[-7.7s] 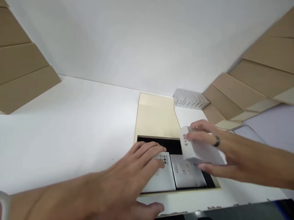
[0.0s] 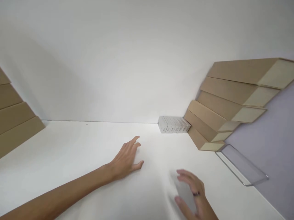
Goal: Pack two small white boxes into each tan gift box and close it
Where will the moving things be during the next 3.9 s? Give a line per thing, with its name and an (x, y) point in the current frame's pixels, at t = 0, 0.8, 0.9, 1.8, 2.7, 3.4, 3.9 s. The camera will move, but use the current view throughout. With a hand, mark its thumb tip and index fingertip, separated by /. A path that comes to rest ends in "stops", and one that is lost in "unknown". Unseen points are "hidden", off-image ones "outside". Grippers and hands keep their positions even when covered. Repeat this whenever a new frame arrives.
bunch of four small white boxes: (170, 125) (166, 123) (166, 123) (145, 147) (140, 193) (138, 190) (135, 193)
left hand: (140, 162)/(140, 149) (144, 156)/(144, 144) (144, 156)/(143, 144) (142, 156)/(135, 141) outside/(136, 168) outside/(139, 169) outside/(134, 165)
right hand: (177, 181)/(177, 169) (164, 126)/(174, 123) (164, 125)/(173, 122) (147, 156)/(160, 136) outside/(149, 164) outside/(150, 165) outside/(150, 164)

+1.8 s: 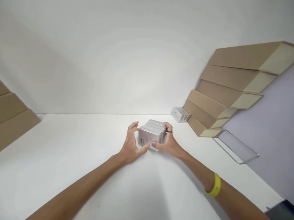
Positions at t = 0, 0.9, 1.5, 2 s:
bunch of four small white boxes: (152, 134) (154, 173) (153, 169) (151, 172)
left hand: (147, 144)/(139, 130) (143, 201)/(144, 155) (146, 200)/(147, 154) (140, 207)/(142, 151)
right hand: (151, 144)/(162, 125) (159, 201)/(154, 150) (157, 199)/(156, 150) (157, 206)/(156, 150)

